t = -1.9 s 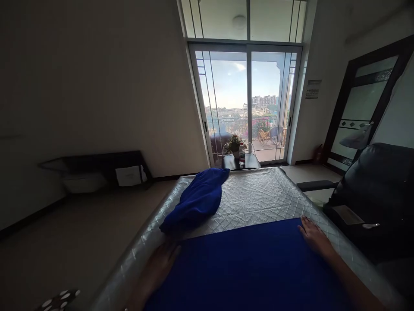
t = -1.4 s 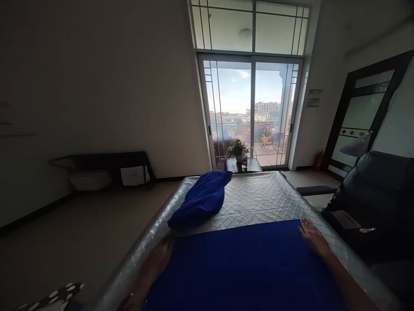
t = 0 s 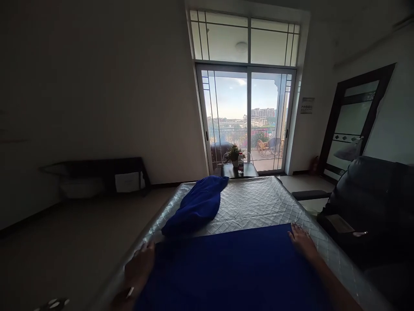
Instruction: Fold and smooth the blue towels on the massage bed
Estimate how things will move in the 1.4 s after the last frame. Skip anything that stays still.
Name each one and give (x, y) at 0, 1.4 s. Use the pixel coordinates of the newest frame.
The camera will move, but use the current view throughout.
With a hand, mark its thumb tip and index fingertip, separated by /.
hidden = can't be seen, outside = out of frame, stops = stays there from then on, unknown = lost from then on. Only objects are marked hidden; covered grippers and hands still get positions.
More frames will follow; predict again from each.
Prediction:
left hand: (151, 247)/(156, 248) (175, 246)/(171, 237)
right hand: (289, 234)/(291, 225) (282, 230)/(280, 221)

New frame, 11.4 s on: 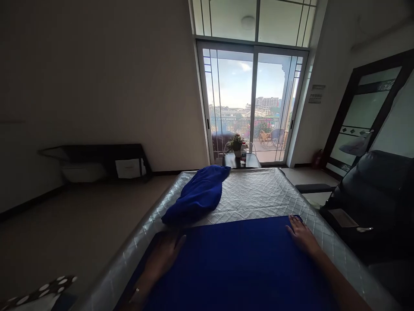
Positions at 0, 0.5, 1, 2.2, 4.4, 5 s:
right hand: (289, 228)/(289, 218) (292, 228)/(292, 218) (251, 237)/(251, 223) (294, 230)/(294, 221) (284, 260)/(279, 243) (238, 299)/(239, 267)

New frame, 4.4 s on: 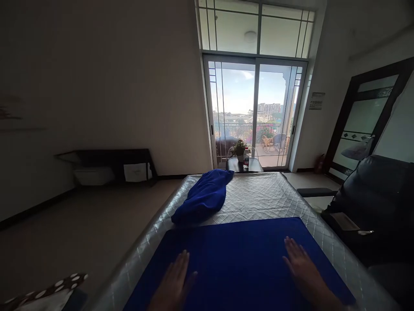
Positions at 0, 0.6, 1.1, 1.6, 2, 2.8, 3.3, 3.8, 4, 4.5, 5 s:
left hand: (190, 274)/(187, 252) (246, 301)/(244, 264) unknown
right hand: (285, 257)/(280, 241) (242, 293)/(243, 261) unknown

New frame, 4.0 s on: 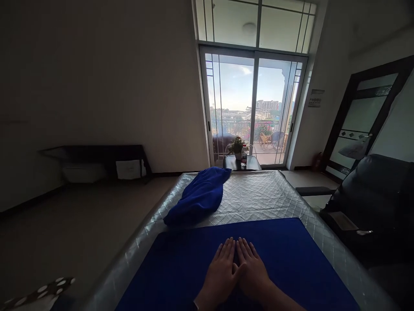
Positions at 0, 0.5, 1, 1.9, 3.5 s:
left hand: (241, 264)/(238, 242) (226, 259)/(218, 242) unknown
right hand: (231, 264)/(231, 244) (252, 255)/(254, 237) (300, 247)/(299, 235) (237, 241)/(237, 227) (258, 232)/(258, 220)

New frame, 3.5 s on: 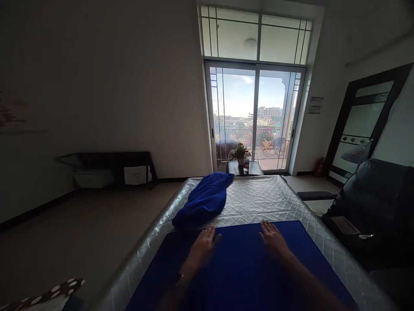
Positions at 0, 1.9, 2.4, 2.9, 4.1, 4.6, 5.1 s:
left hand: (218, 238)/(217, 227) (181, 239)/(177, 231) (185, 236)/(180, 229) (245, 239)/(240, 228) unknown
right hand: (260, 234)/(260, 223) (292, 231)/(294, 222) (290, 230)/(289, 221) (236, 238)/(235, 227) (291, 231)/(293, 223) (289, 231)/(290, 221) (237, 240)/(234, 228)

